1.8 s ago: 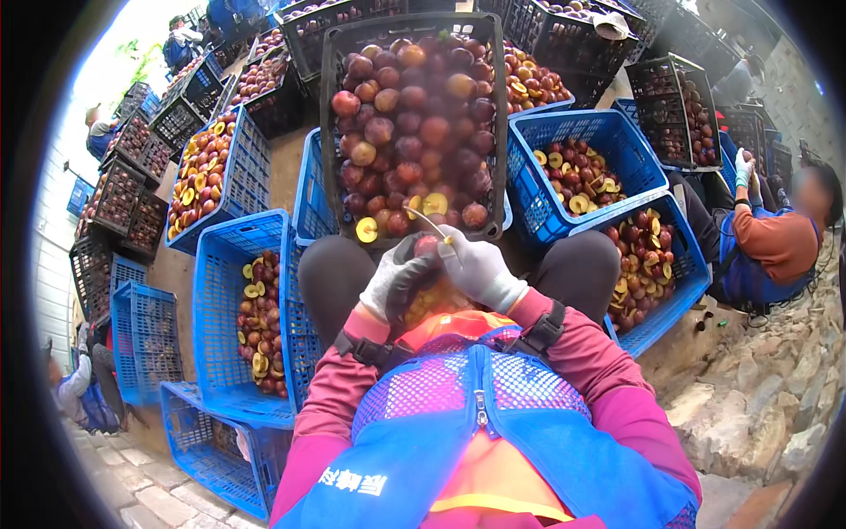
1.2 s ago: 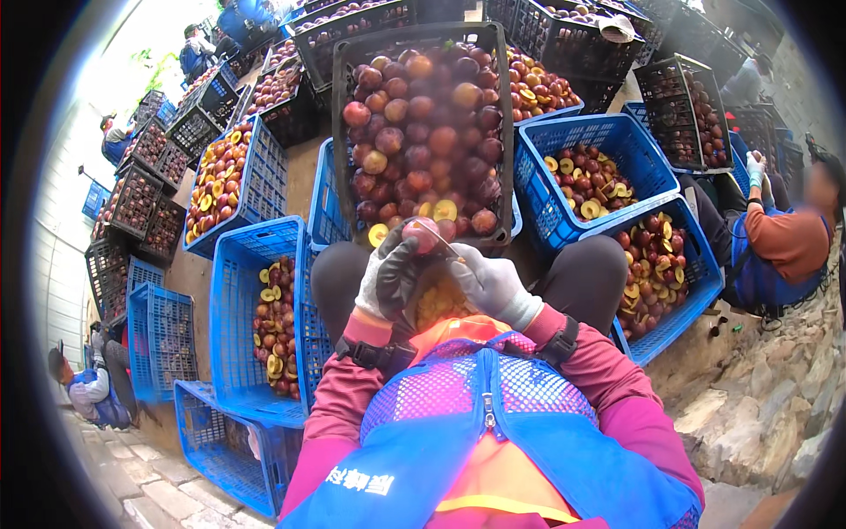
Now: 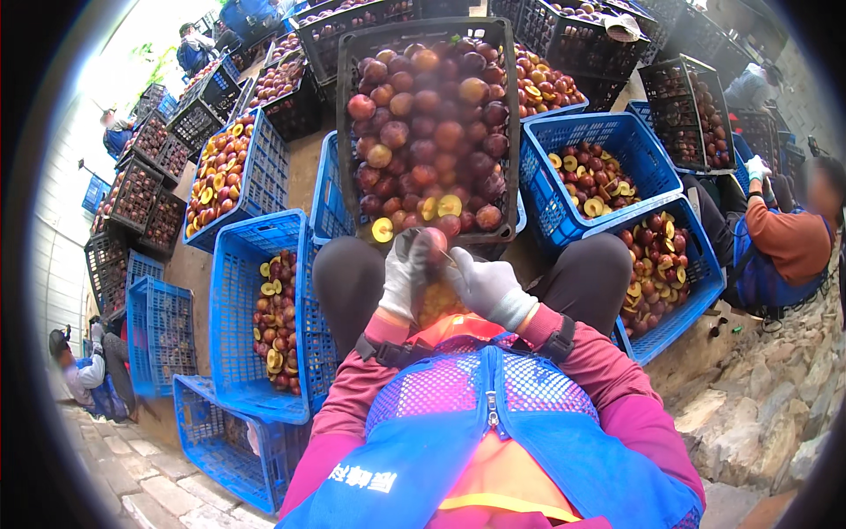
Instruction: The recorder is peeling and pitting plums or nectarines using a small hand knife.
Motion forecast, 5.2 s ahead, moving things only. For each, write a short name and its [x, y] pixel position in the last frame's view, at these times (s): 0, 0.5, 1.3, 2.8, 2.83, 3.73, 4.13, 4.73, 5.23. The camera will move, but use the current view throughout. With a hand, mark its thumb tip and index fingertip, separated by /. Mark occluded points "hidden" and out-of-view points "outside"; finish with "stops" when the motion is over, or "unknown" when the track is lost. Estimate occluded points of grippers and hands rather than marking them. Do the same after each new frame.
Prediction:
small curved knife with red handle: [452, 263] [450, 262] [469, 244] [560, 239] [560, 239] [581, 247] [507, 192] [437, 212] [428, 219]
red plum: [432, 243] [420, 234] [453, 261] hidden hidden hidden hidden hidden hidden
dark red plum: hidden hidden hidden hidden hidden [509, 196] [455, 199] [413, 233] [407, 242]
left hand: [419, 236]/[429, 237] [394, 220]/[419, 259] [432, 240]/[461, 262] [295, 225]/[282, 218] [297, 222]/[280, 212] [515, 199]/[503, 185] [423, 190]/[454, 187] [393, 228]/[424, 219] [391, 234]/[423, 229]
right hand: [451, 276]/[456, 256] [456, 278]/[456, 244] [446, 271]/[459, 255] [564, 207]/[544, 213] [565, 210]/[545, 216] [584, 226]/[566, 222] [512, 201]/[491, 192] [439, 221]/[427, 217] [428, 233]/[425, 212]

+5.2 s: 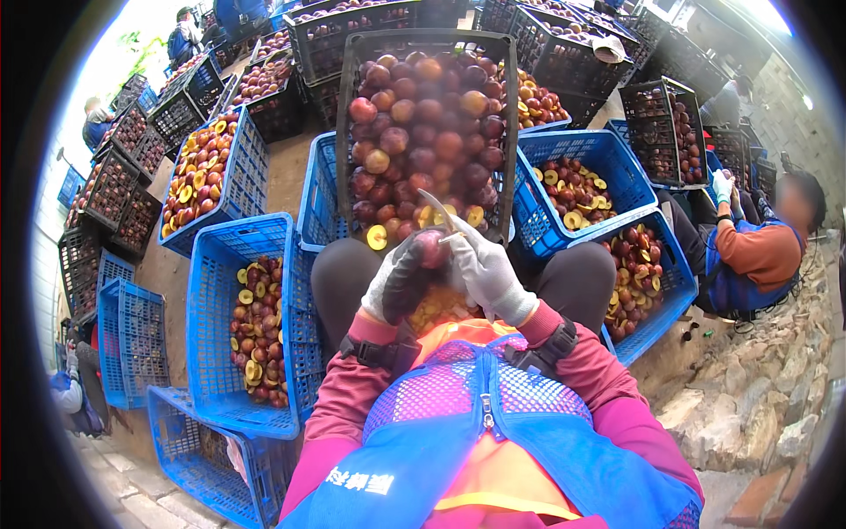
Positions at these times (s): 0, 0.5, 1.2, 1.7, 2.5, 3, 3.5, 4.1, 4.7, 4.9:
small curved knife with red handle: [452, 226] [454, 243] [456, 247] [414, 276] [438, 269] [453, 266] [483, 221] [459, 254] [464, 243] [448, 248]
dark red plum: [431, 249] [438, 262] [388, 242] [376, 257] [408, 240] [432, 238] [450, 235] [457, 267] [453, 259] [439, 264]
left hand: [418, 240]/[445, 237] [435, 257]/[452, 259] [394, 247]/[389, 226] [352, 257]/[376, 244] [386, 231]/[407, 233] [411, 228]/[429, 250] [427, 215]/[452, 238] [462, 256]/[465, 271] [434, 231]/[467, 250] [428, 240]/[452, 257]
right hand: [454, 240]/[447, 220] [455, 251]/[451, 264] [454, 268]/[456, 245] [411, 292]/[409, 271] [438, 282]/[442, 270] [456, 281]/[460, 249] [466, 237]/[470, 225] [454, 266]/[472, 262] [451, 264]/[458, 252] [440, 265]/[452, 251]

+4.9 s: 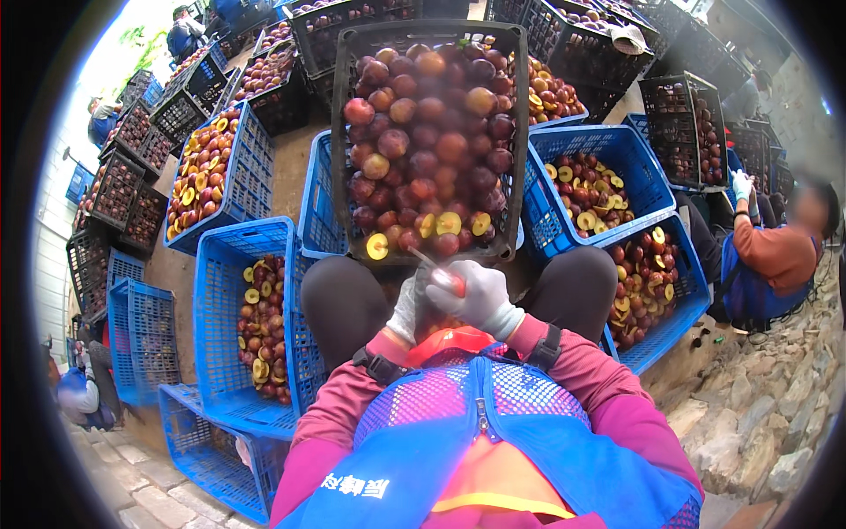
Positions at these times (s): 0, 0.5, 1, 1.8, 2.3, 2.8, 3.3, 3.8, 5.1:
small curved knife with red handle: [444, 274] [431, 325] [490, 226] [550, 261] [537, 262] [559, 278] [555, 253] [554, 250] [507, 245]
dark red plum: [435, 290] [434, 316] [397, 276] hidden hidden hidden hidden hidden hidden
left hand: [424, 263]/[450, 279] [448, 337]/[453, 328] [375, 258]/[401, 262] [493, 222]/[486, 199] [280, 235]/[252, 212] [474, 243]/[477, 226] [501, 218]/[495, 184] [481, 218]/[484, 194] [456, 268]/[485, 250]
right hand: [435, 293]/[448, 277] [423, 324]/[436, 304] [478, 222]/[476, 240] [546, 250]/[532, 256] [531, 256]/[518, 263] [556, 266]/[542, 271] [559, 253]/[543, 251] [557, 245]/[540, 241] [508, 255]/[491, 238]

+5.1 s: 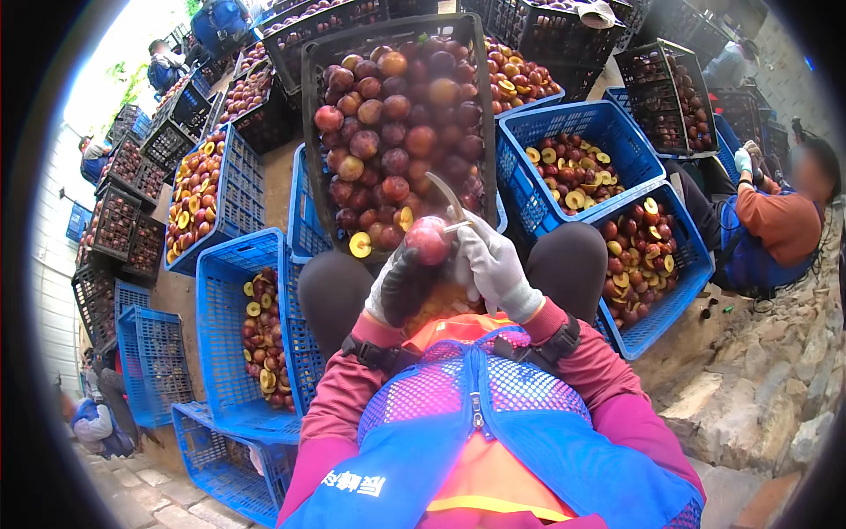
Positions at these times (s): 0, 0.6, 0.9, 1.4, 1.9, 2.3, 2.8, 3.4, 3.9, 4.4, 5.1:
small curved knife with red handle: [463, 221] [443, 238] [447, 246] [429, 255] [432, 257] [424, 274] [423, 276] [434, 281] [451, 237] [441, 258] [458, 248]
large red plum: [428, 241] [414, 259] [421, 260] [392, 243] [406, 248] [398, 251] [404, 257] [407, 264] [404, 258] [413, 272] [410, 274]
left hand: [411, 248]/[443, 230] [407, 261]/[429, 246] [432, 267]/[433, 245] [368, 245]/[392, 227] [381, 254]/[426, 240] [374, 243]/[401, 238] [381, 241]/[405, 246] [382, 249]/[413, 272] [382, 249]/[402, 248] [423, 261]/[435, 262] [430, 286]/[432, 255]
right hand: [463, 230]/[447, 217] [439, 245]/[438, 239] [447, 258]/[449, 247] [431, 272]/[429, 247] [432, 276]/[435, 262] [423, 287]/[431, 278] [420, 287]/[426, 276] [435, 287]/[433, 253] [426, 258]/[431, 241] [418, 263]/[431, 263] [442, 227]/[428, 245]

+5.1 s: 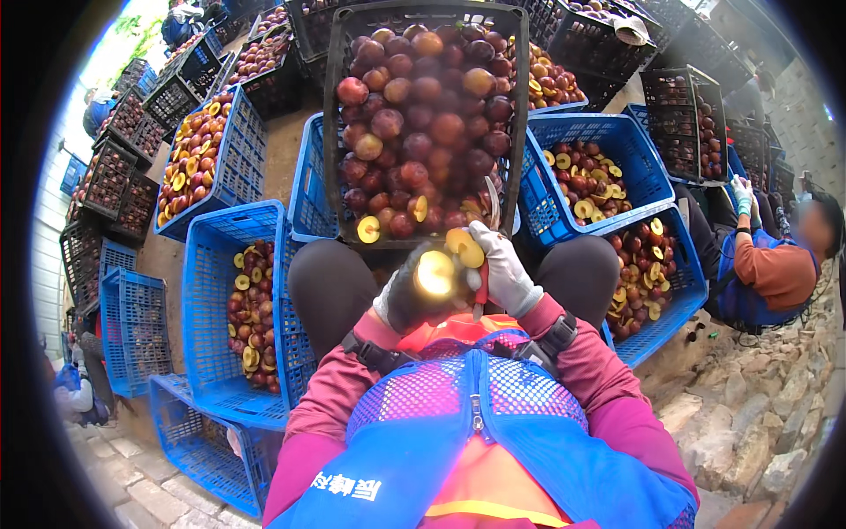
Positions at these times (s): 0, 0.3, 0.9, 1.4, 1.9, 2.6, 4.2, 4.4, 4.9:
small curved knife with red handle: [488, 251] [494, 232] [517, 207] [536, 259] [544, 284] [541, 283] [441, 249] [445, 261] [452, 251]
large red plum: [435, 274] [404, 255] hidden hidden hidden hidden hidden hidden hidden
left hand: [456, 289]/[460, 255] [375, 231]/[414, 261] [403, 201]/[422, 205] [446, 239]/[454, 214] [445, 229]/[474, 192] [445, 227]/[462, 193] [431, 288]/[429, 250] [440, 296]/[434, 256] [448, 287]/[443, 254]
right hand: [475, 228]/[456, 244] [482, 193]/[471, 209] [501, 185]/[485, 192] [533, 230]/[511, 239] [543, 256]/[521, 267] [537, 256]/[517, 269] [440, 257]/[440, 262] [444, 267]/[444, 268] [452, 268]/[454, 244]

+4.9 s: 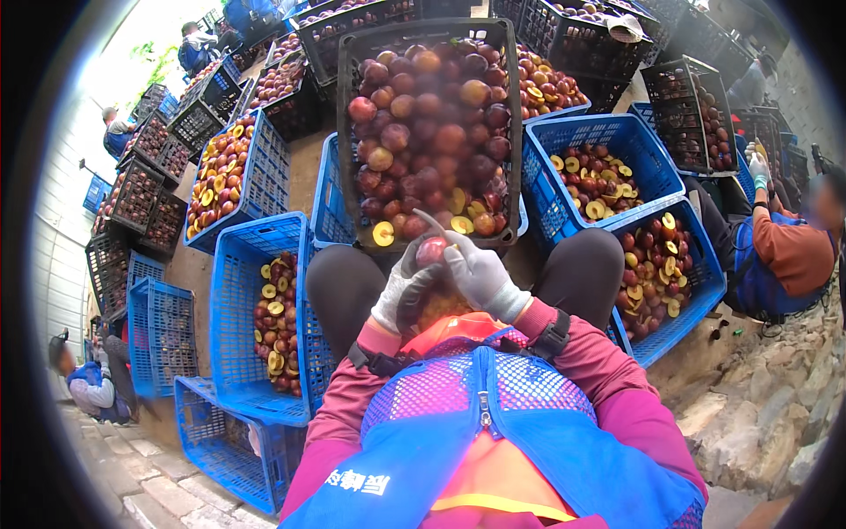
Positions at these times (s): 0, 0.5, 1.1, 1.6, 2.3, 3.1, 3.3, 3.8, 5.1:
small curved knife with red handle: [447, 238] [450, 238] [447, 261] [439, 270] [445, 275] [454, 230] [442, 232] [430, 227] [402, 284]
red plum: [432, 253] [396, 233] [426, 249] [413, 245] [422, 256] [430, 261] [425, 263] [421, 250] [415, 274]
left hand: [442, 268]/[439, 241] [384, 241]/[394, 213] [410, 251]/[429, 237] [383, 234]/[414, 236] [424, 270]/[423, 263] [429, 250]/[438, 254] [423, 244]/[438, 254] [432, 258]/[431, 243] [434, 276]/[441, 261]
right hand: [447, 253]/[449, 232] [454, 260]/[450, 237] [444, 275]/[451, 265] [441, 285]/[451, 278] [451, 285]/[446, 254] [430, 248]/[443, 255] [422, 248]/[438, 249] [408, 248]/[423, 242] [413, 289]/[411, 254]

